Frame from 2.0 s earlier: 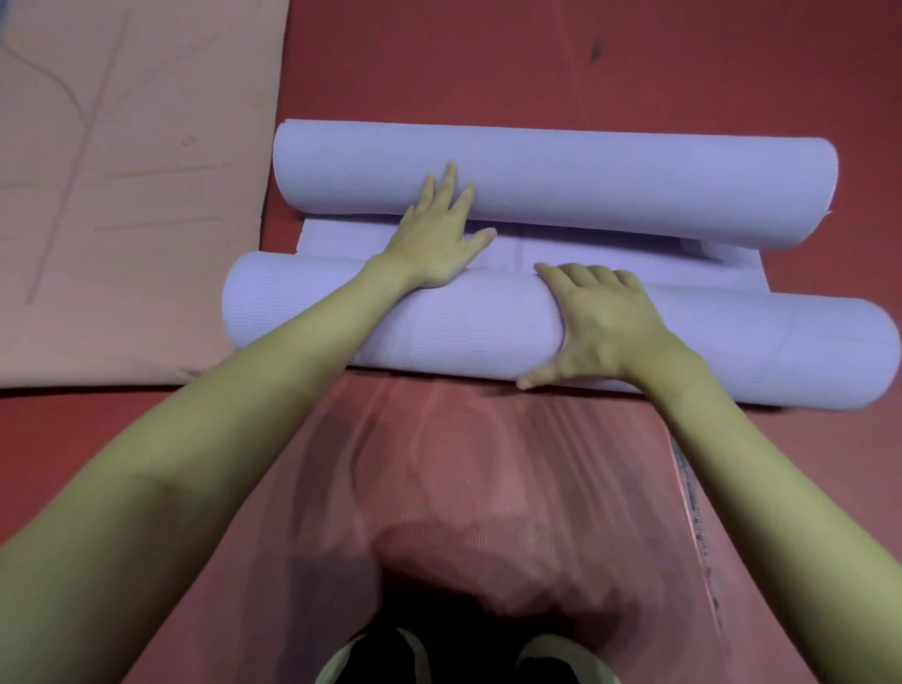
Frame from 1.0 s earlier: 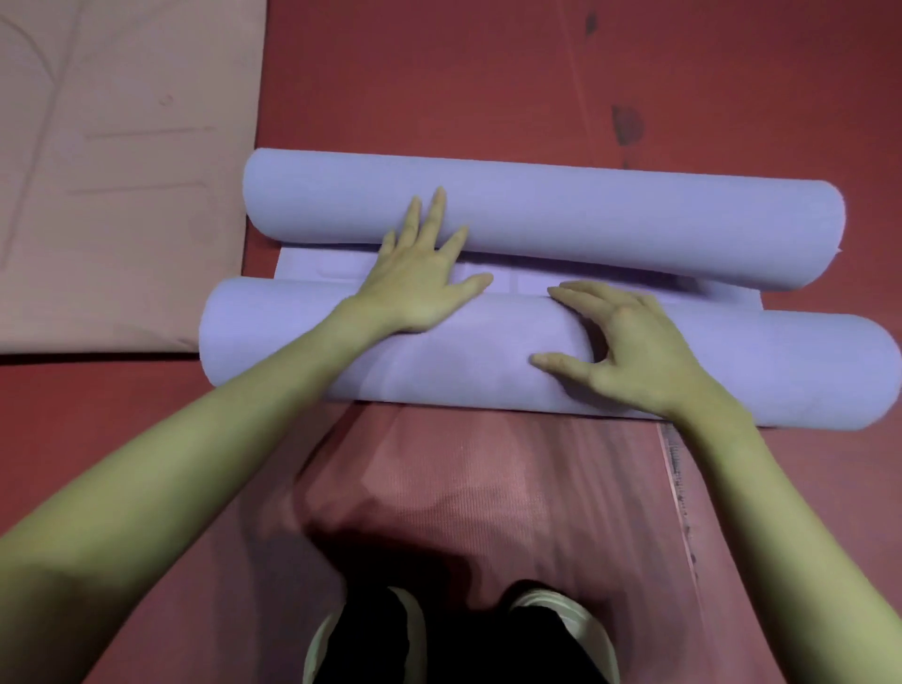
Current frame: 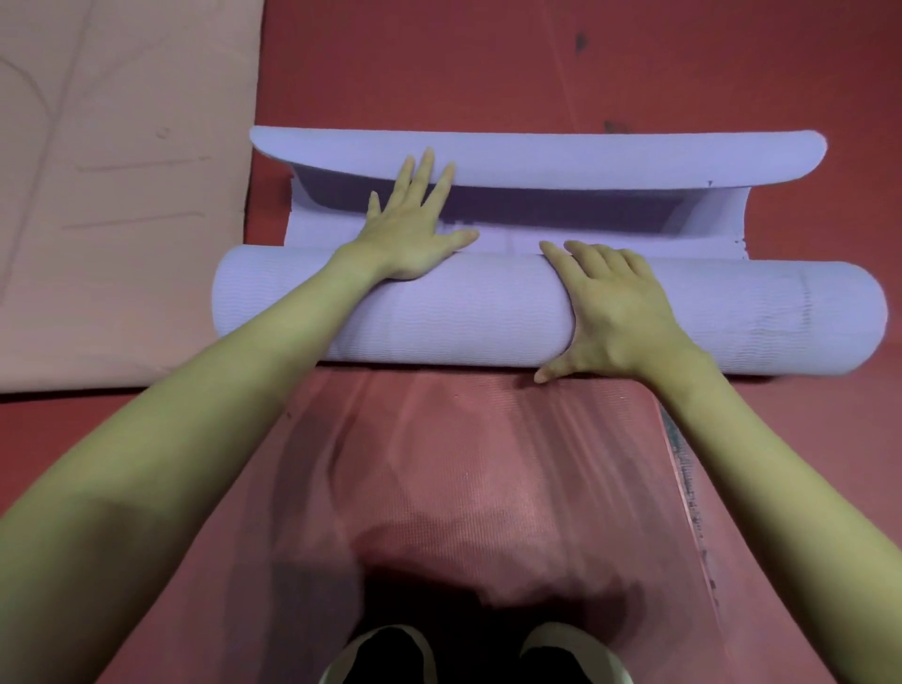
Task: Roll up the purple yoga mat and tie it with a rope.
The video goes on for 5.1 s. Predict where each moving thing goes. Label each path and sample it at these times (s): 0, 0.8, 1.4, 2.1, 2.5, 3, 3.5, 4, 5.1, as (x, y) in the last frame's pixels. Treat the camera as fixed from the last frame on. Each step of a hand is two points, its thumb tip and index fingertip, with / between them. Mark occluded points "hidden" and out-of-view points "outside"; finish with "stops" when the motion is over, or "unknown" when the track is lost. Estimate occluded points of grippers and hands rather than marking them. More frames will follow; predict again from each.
purple yoga mat: (536, 268) (550, 366) (549, 323) (546, 301) (539, 292) (539, 297) (528, 306) (553, 300) outside
left hand: (472, 232)/(450, 163) (466, 328)/(453, 256) (456, 225)/(481, 181) (466, 198)/(470, 196) (461, 233)/(468, 230) (447, 283)/(431, 216) (343, 347)/(325, 236) (307, 342)/(231, 254) outside
right hand: (530, 384)/(550, 252) (561, 494)/(535, 361) (568, 344)/(574, 310) (551, 337)/(607, 241) (553, 301)/(602, 193) (552, 312)/(581, 238) (523, 342)/(519, 245) (424, 380)/(399, 239) outside

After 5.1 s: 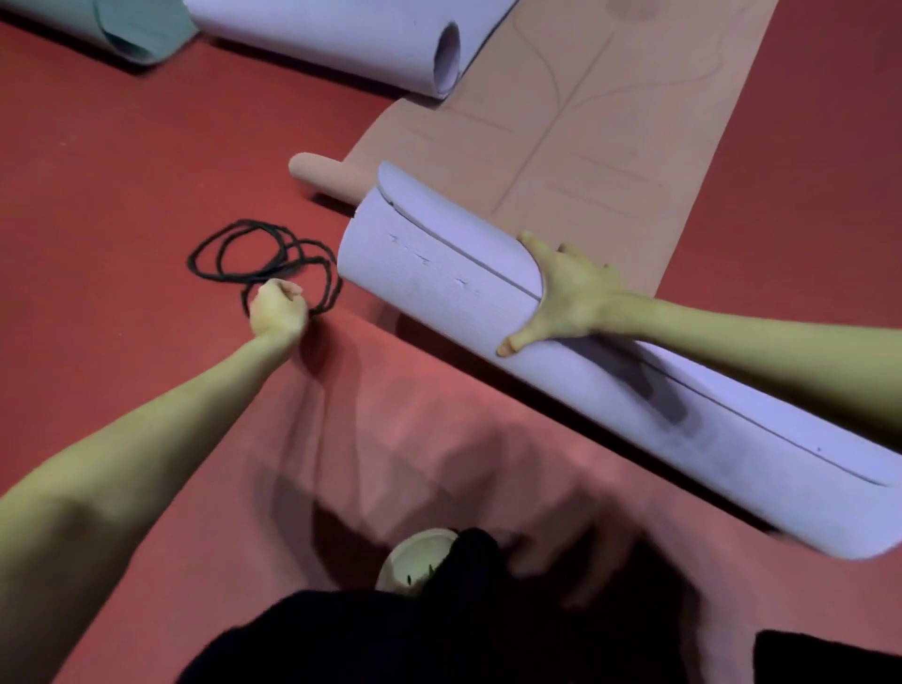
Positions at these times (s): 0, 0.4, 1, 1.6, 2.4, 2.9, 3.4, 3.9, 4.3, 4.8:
purple yoga mat: (599, 364) (587, 312) (564, 216) outside outside outside outside outside outside outside
black rope loop: (292, 282) (287, 291) (378, 169) outside outside outside outside hidden hidden hidden
left hand: (294, 299)/(302, 299) (308, 320)/(289, 318) (329, 8)/(364, 91) unknown

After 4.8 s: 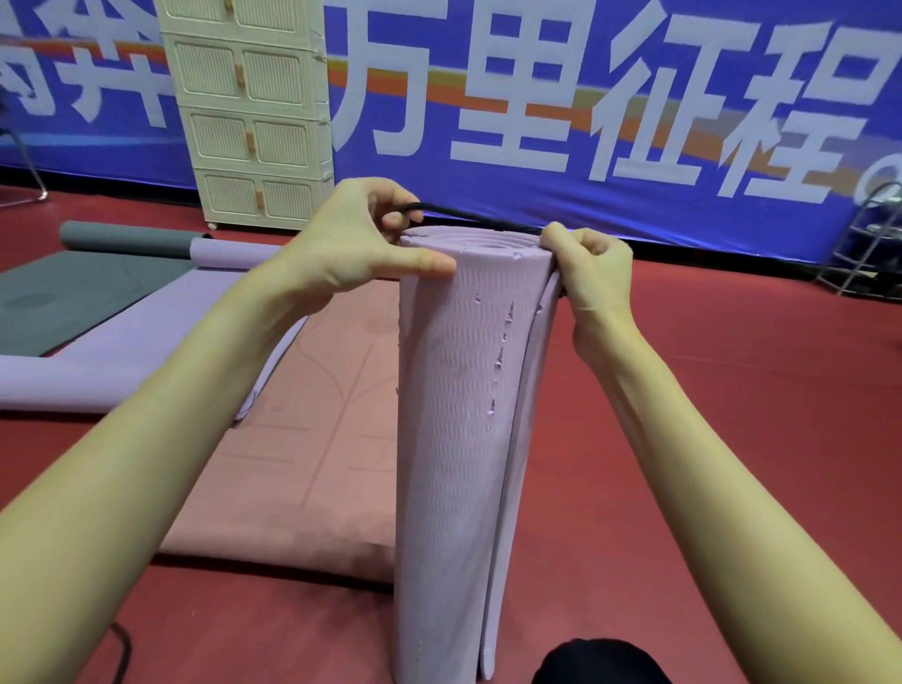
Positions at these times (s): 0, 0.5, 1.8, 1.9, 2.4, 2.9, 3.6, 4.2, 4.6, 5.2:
purple yoga mat: (462, 451) (462, 452) (465, 436) (464, 431) (464, 431) (464, 431) (477, 444) (573, 392) (547, 332) (520, 396)
black rope loop: (472, 219) (480, 274) (473, 352) (468, 380) (465, 437) (461, 450) (477, 456) (578, 429) (562, 405) (534, 367)
left hand: (462, 284)/(427, 228) (456, 282)/(421, 270) (416, 339)/(414, 350) (412, 376)/(408, 391) (406, 436)/(403, 448) (410, 437)/(410, 447) (417, 273)/(457, 306) (498, 226)/(539, 301) (532, 339)/(530, 338) (495, 411)/(496, 405)
right hand: (540, 238)/(567, 260) (540, 294)/(550, 296) (539, 366)/(563, 376) (531, 400)/(554, 407) (524, 456)/(540, 459) (518, 464)/(534, 467) (531, 409)/(527, 349) (566, 368)/(613, 281) (563, 391)/(590, 312) (567, 445)/(539, 389)

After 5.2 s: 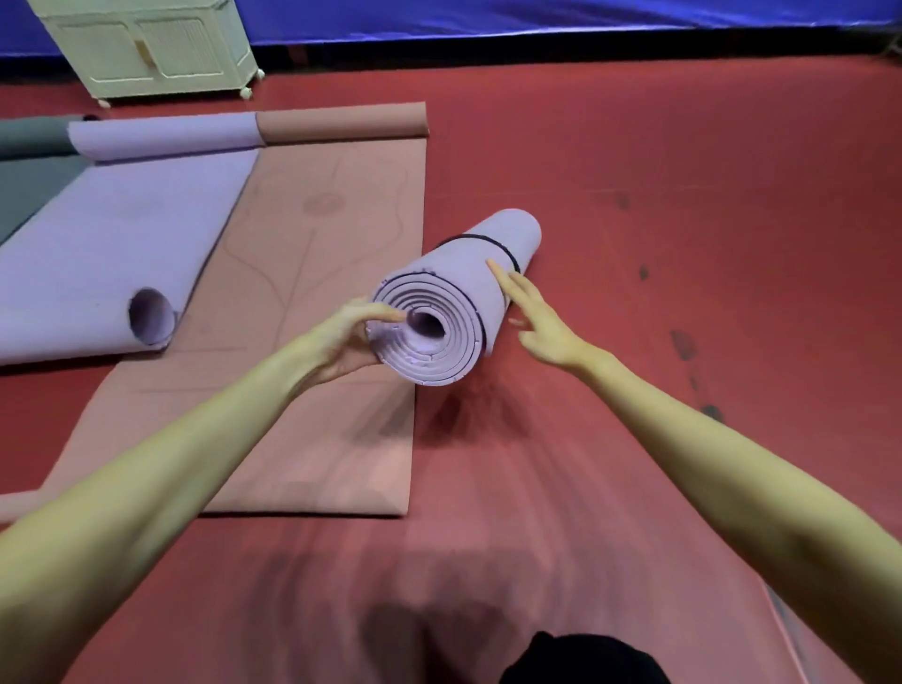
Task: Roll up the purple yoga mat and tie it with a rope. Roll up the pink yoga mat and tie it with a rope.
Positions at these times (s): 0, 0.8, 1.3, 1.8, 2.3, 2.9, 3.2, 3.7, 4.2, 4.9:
purple yoga mat: (465, 282) (526, 340) (537, 361) stops
black rope loop: (481, 238) (526, 338) (539, 336) stops
pink yoga mat: (303, 282) (303, 282) (303, 282) (261, 294) (255, 312) (279, 356) (289, 397) (299, 407) (299, 425) (307, 420)
left hand: (408, 318)/(421, 305) (513, 447)/(515, 427) unknown
right hand: (529, 339)/(488, 269) (518, 385)/(540, 347) (346, 411)/(353, 382) (341, 495)/(346, 494) (392, 520)/(381, 523) (380, 571)/(385, 556) (383, 542)/(375, 529) (366, 565)/(375, 536) (366, 593)/(379, 574) (375, 560)/(384, 543)

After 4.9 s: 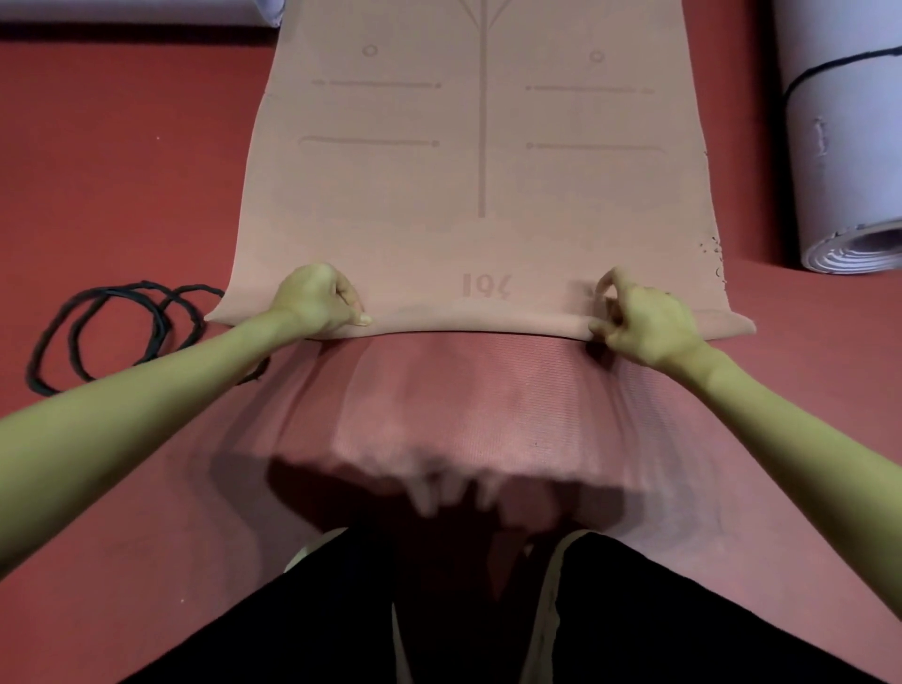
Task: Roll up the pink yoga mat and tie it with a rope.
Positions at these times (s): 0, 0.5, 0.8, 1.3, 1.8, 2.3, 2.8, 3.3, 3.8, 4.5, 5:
pink yoga mat: (482, 155) (485, 164) (485, 170) (480, 170) (483, 170) (480, 168) (480, 156) (482, 156) (480, 151) (479, 150) (481, 134)
left hand: (366, 322)/(356, 318) (341, 320)/(353, 322) (374, 322)/(354, 319) (368, 299)/(374, 293) (372, 288)/(366, 292) (389, 270)/(365, 283) (389, 266)/(380, 246) (410, 244)/(380, 243) (414, 212)/(392, 209) (437, 196)/(413, 183) (444, 182)/(416, 165)
right hand: (594, 320)/(604, 303) (583, 341)/(598, 314) (589, 317)/(592, 299) (579, 310)/(588, 279) (577, 293)/(581, 279) (577, 268)/(585, 264) (554, 267)/(588, 262) (543, 234)/(577, 227) (533, 202)/(559, 213) (519, 188)/(547, 190) (513, 167)/(538, 160)

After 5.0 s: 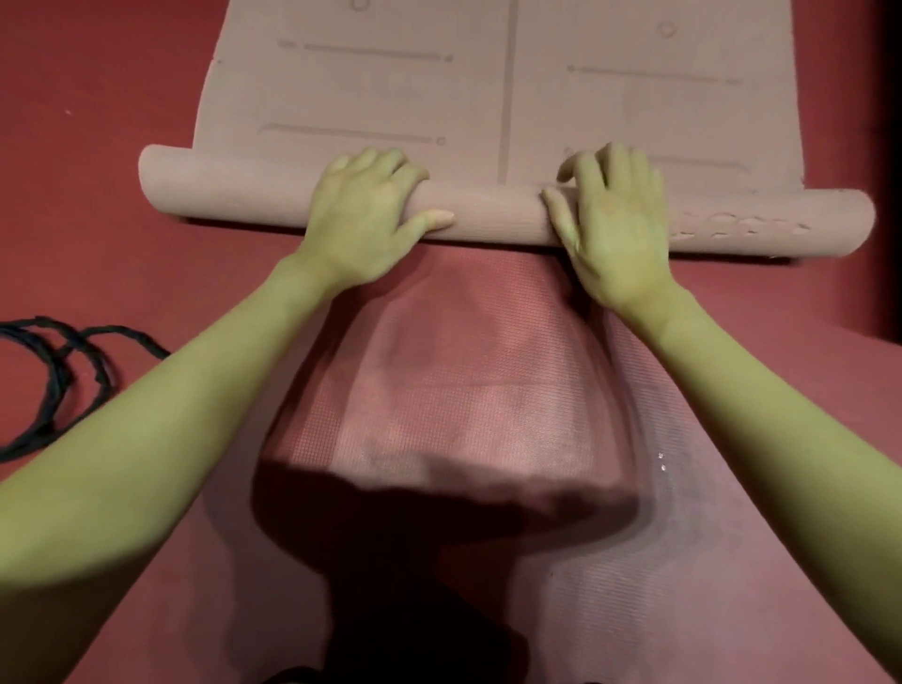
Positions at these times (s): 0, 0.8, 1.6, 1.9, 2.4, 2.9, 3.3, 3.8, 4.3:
pink yoga mat: (505, 141) (503, 254) (500, 272) (500, 263) (506, 219) (509, 175) (511, 154) (507, 134) (509, 133)
left hand: (449, 208)/(413, 174) (441, 389)/(402, 376) (452, 396)/(416, 369) (447, 391)/(413, 349) (456, 343)/(424, 313) (456, 305)/(421, 273) (445, 313)/(419, 248) (440, 266)/(432, 194) (433, 283)/(416, 208)
right hand: (547, 191)/(579, 178) (518, 428)/(558, 375) (498, 438)/(549, 376) (504, 410)/(535, 356) (517, 373)/(552, 322) (546, 327)/(572, 272) (558, 294)/(575, 241) (575, 289)/(611, 218) (579, 305)/(609, 231)

